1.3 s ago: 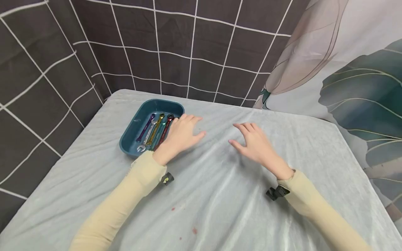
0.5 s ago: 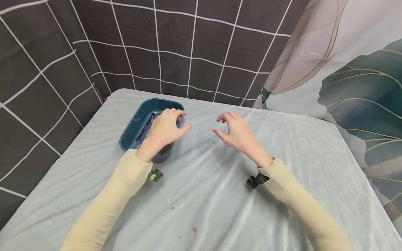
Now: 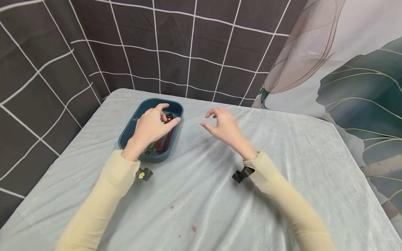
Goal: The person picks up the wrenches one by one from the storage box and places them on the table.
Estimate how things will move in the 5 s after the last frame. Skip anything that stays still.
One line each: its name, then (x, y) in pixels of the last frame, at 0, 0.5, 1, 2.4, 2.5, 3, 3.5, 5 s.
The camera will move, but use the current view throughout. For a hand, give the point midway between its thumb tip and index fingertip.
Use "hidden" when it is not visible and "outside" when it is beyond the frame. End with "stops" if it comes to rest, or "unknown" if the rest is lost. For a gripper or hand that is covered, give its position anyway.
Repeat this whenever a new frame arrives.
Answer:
left hand: (176, 111) (160, 110) (145, 108) (132, 117) stops
right hand: (207, 120) (194, 116) (184, 115) (179, 122) (179, 121) (179, 121) (179, 120) (170, 118)

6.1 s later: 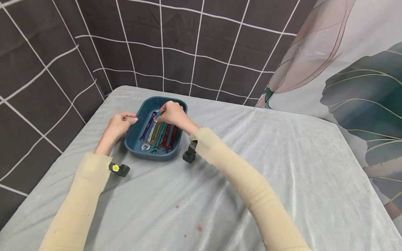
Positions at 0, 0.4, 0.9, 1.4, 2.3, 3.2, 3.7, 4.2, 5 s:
purple wrench: (148, 125) (148, 125) (148, 125) (148, 125) (148, 125) (147, 127) (145, 128) (142, 128) (142, 130)
right hand: (160, 117) (159, 117) (155, 116) (150, 119) (148, 121) (148, 124) (145, 126) stops

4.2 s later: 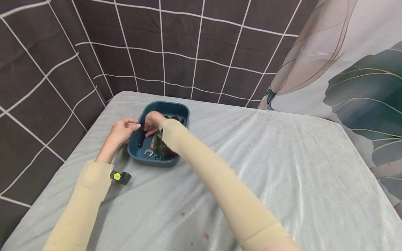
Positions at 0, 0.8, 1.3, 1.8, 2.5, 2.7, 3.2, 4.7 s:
purple wrench: (144, 133) (143, 135) (143, 133) (144, 131) (153, 130) (154, 130) (159, 129) (190, 133)
right hand: (148, 130) (146, 129) (146, 126) (147, 126) (153, 125) (156, 126) (160, 124) (193, 126)

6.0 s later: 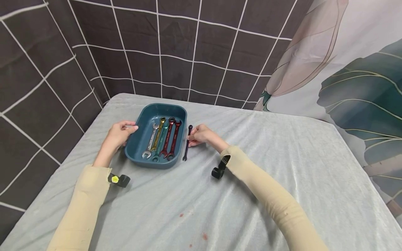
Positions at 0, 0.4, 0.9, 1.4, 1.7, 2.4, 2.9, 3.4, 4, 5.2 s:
right hand: (191, 137) (191, 139) (191, 141) (192, 140) (192, 140) (191, 139) (190, 133) (190, 126) (186, 120) (157, 125)

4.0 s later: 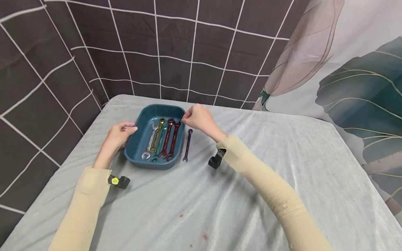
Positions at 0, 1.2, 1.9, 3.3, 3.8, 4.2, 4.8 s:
right hand: (185, 120) (156, 126) (148, 130) (153, 128) (152, 127) (150, 132) (152, 131)

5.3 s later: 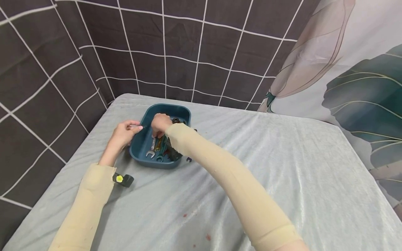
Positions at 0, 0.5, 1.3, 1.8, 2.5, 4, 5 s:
silver wrench: (154, 141) (152, 141) (149, 142) (150, 142) (149, 142) (154, 137) (159, 130)

